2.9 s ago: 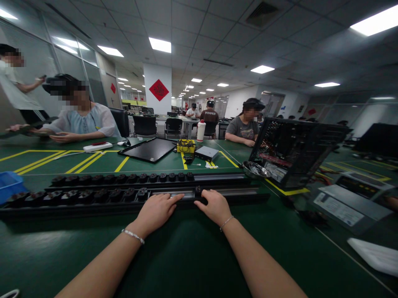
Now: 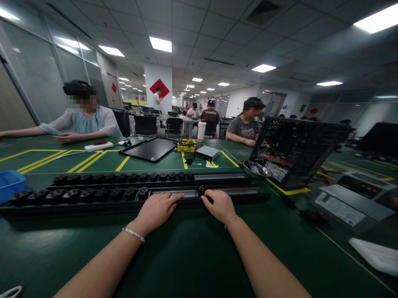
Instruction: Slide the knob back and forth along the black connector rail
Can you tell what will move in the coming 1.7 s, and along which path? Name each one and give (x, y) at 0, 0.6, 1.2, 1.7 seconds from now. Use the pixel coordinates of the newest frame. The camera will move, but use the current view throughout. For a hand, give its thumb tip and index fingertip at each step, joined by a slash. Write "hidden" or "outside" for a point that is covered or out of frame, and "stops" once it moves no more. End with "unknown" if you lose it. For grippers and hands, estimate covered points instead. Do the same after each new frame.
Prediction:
right hand: (203, 197)/(206, 200) (199, 192)/(201, 185) stops

